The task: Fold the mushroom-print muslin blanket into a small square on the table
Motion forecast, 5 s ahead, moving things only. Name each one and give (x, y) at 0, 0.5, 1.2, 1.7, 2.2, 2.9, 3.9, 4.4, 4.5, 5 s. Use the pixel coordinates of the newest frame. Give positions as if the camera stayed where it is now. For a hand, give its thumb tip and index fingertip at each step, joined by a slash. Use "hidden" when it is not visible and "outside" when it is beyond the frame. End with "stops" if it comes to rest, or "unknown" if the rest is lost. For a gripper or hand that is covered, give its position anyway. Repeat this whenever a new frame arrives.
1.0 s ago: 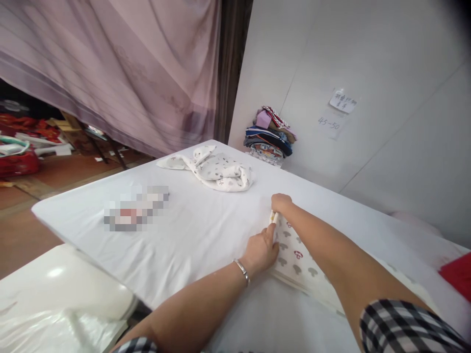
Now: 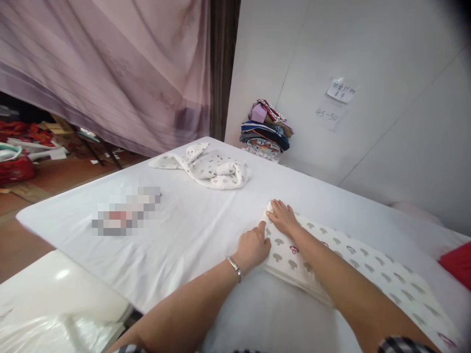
white mushroom-print muslin blanket: (346, 265) (346, 275) (352, 281) (351, 278) (351, 276) (344, 267) (325, 260) (318, 256) stops
left hand: (265, 240)/(264, 225) (264, 234)/(257, 236) (255, 265)/(252, 258) (250, 257)/(251, 255) (245, 255)/(245, 253) (277, 268)/(273, 241) (285, 241)/(276, 220) (279, 202)/(268, 199) (279, 202)/(267, 199) (275, 198)/(268, 196)
right hand: (268, 213)/(271, 203) (273, 234)/(273, 218) (273, 276)/(268, 252) (272, 276)/(266, 254) (268, 283)/(262, 255) (297, 298)/(289, 265) (393, 288)/(398, 278) (374, 257)/(376, 249) (369, 257)/(371, 249) unknown

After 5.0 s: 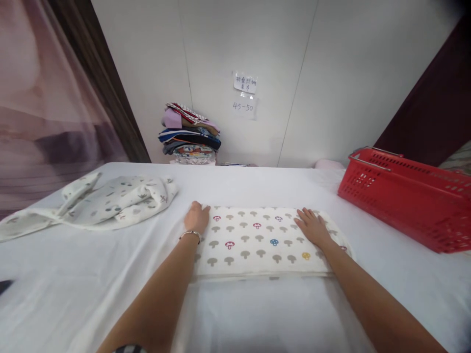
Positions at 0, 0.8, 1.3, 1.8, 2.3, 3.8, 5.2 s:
white mushroom-print muslin blanket: (263, 239) (263, 241) (266, 239) (271, 239) (274, 240) (227, 238) (233, 243)
left hand: (207, 206)/(201, 206) (228, 218)/(218, 207) (229, 217)/(219, 206) (237, 246)/(232, 229) (238, 247)/(233, 230) (206, 234)/(204, 236) (196, 254)/(186, 254)

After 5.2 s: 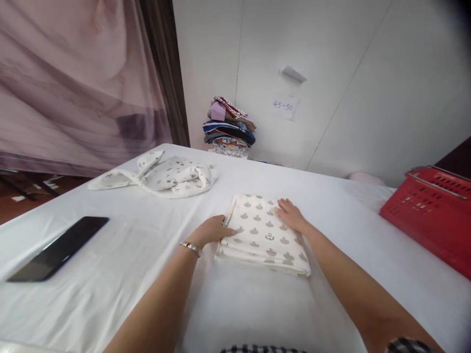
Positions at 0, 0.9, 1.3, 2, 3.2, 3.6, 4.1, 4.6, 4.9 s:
white mushroom-print muslin blanket: (265, 232) (265, 231) (265, 229) (265, 230) (274, 227) (279, 235) stops
left hand: (235, 232)/(226, 231) (239, 212)/(229, 206) (248, 200)/(243, 192) (242, 200)/(235, 191) (246, 232)/(238, 227) (260, 251)/(255, 247) (251, 242)/(250, 247) (253, 244)/(255, 247) (254, 243)/(254, 245)
right hand: (277, 206)/(279, 200) (285, 208)/(281, 205) (285, 206)/(279, 205) (285, 204)/(282, 200) (304, 226)/(306, 212) (310, 227)/(308, 221) (259, 248)/(261, 243) (265, 246)/(260, 246) (262, 244)/(256, 240)

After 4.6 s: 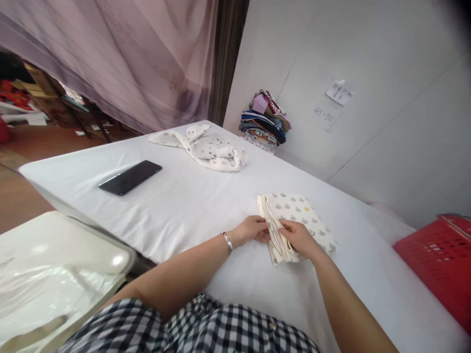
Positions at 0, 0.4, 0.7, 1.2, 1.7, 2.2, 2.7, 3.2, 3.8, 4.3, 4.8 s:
left hand: (272, 224)/(272, 228) (273, 224)/(271, 226) (273, 230)/(263, 213) (269, 231)/(263, 214) (268, 232)/(265, 216) (277, 217)/(271, 223) (272, 222)/(270, 224) (271, 200)/(266, 197) (266, 200)/(265, 192) (273, 204)/(278, 198) (277, 214)/(278, 204)
right hand: (282, 230)/(275, 229) (280, 227)/(273, 223) (281, 228)/(274, 224) (282, 229)/(278, 229) (274, 231)/(270, 231) (272, 240)/(272, 222) (272, 251)/(268, 232) (276, 252)/(267, 235) (276, 256)/(270, 242) (274, 260)/(267, 245) (306, 230)/(308, 219)

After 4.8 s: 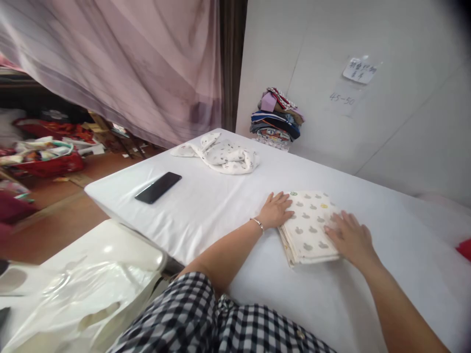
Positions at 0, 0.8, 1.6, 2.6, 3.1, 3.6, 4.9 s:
white mushroom-print muslin blanket: (310, 226) (311, 222) (320, 221) (324, 219) (324, 220) (323, 219) (320, 219)
left hand: (292, 213)/(293, 202) (283, 198)/(275, 186) (293, 204)/(290, 192) (328, 249)/(326, 252) (323, 242)/(315, 241) (323, 251)/(320, 251) (318, 246)/(320, 240)
right hand: (327, 228)/(329, 217) (355, 230)/(352, 233) (372, 235)/(372, 227) (338, 264)/(332, 255) (342, 254)/(338, 251) (339, 253)/(337, 249) (326, 262)/(326, 270)

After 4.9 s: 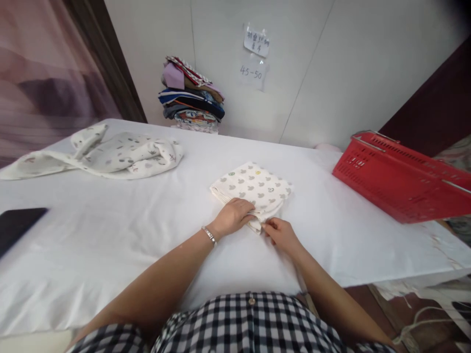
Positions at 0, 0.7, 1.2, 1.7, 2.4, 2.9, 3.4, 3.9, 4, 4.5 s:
white mushroom-print muslin blanket: (252, 192) (252, 192) (255, 197) (260, 198) (261, 201) (262, 205) (262, 206) (257, 205) (257, 205) (263, 203)
left hand: (254, 215)/(255, 210) (252, 221)/(256, 218) (223, 189)/(218, 180) (230, 191)/(223, 184) (238, 205)/(231, 198) stops
right hand: (263, 225)/(266, 231) (284, 192)/(284, 195) (281, 197)/(283, 201) (286, 194)/(296, 187) (255, 200)/(256, 185) (242, 168)/(246, 165) (230, 174)/(234, 171) (235, 173)/(236, 169) (235, 173)/(237, 170) (243, 159)/(245, 156)

